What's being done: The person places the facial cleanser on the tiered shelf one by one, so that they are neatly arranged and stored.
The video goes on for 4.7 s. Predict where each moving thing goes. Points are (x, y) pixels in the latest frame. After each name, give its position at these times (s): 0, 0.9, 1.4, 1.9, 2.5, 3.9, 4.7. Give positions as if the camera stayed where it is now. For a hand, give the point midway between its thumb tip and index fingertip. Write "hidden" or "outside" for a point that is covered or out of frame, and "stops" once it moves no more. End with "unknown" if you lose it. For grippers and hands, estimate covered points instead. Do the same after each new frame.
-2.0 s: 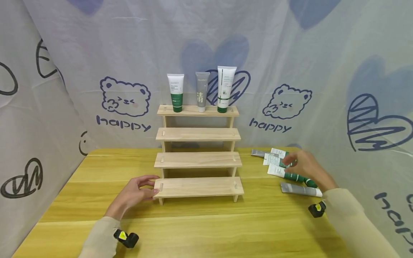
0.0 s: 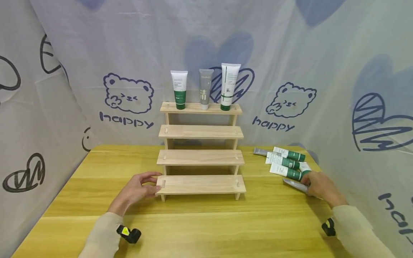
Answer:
grey cleanser tube with white cap: (299, 186) (298, 183) (295, 179) (289, 172) (282, 161) (247, 129) (223, 121)
right hand: (299, 186) (294, 180) (289, 176) (283, 169) (277, 157) (244, 129) (222, 121)

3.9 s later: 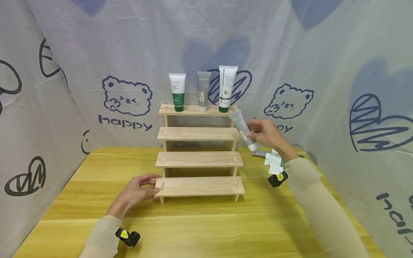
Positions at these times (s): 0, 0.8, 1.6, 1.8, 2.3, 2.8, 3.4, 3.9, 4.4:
grey cleanser tube with white cap: (243, 130) (220, 121) (201, 119) (197, 117) (187, 116) (181, 117) stops
right hand: (242, 130) (220, 122) (202, 120) (198, 118) (189, 118) (184, 119) stops

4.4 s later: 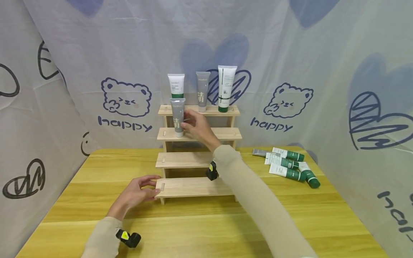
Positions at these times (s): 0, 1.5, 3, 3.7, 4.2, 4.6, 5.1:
white and green cleanser tube: (287, 172) (287, 172) (287, 173) (287, 174) (283, 173) (281, 168) (271, 147)
right hand: (181, 119) (251, 140) (284, 169) (285, 172) (282, 170) (279, 167) (270, 149)

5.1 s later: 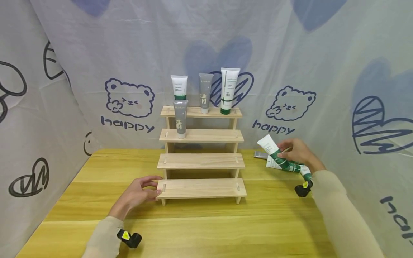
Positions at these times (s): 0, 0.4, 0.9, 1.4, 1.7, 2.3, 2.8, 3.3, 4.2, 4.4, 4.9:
white and green cleanser tube: (273, 150) (262, 138) (244, 125) (234, 120) (228, 120) (220, 119) (212, 120) (207, 120) stops
right hand: (272, 151) (261, 139) (245, 126) (235, 122) (230, 121) (221, 120) (214, 120) (210, 121) (208, 123) (208, 123) (223, 123)

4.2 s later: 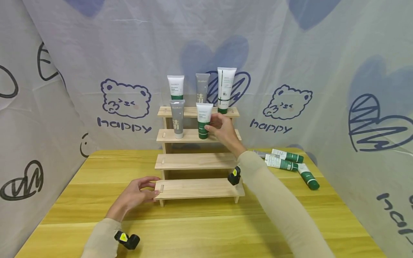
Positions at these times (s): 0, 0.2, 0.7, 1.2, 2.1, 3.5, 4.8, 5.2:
grey cleanser tube with white cap: (261, 156) (261, 156) (261, 156) (261, 156) (261, 156) (267, 157) (269, 135) (264, 128)
right hand: (205, 123) (205, 123) (221, 122) (251, 130) (270, 149) (270, 159) (267, 144) (261, 138)

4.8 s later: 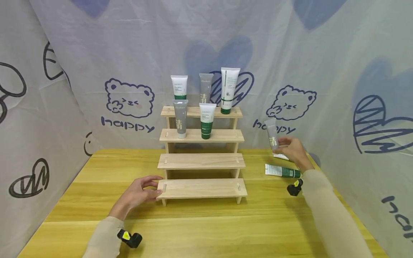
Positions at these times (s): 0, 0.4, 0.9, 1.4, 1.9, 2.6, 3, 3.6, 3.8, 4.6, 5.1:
grey cleanser tube with white cap: (273, 135) (268, 129) (257, 123) (246, 121) (238, 119) (230, 119) stops
right hand: (270, 145) (264, 139) (254, 132) (243, 131) (234, 130) (227, 130) (225, 130) (225, 130) (224, 130) (233, 127) (260, 137)

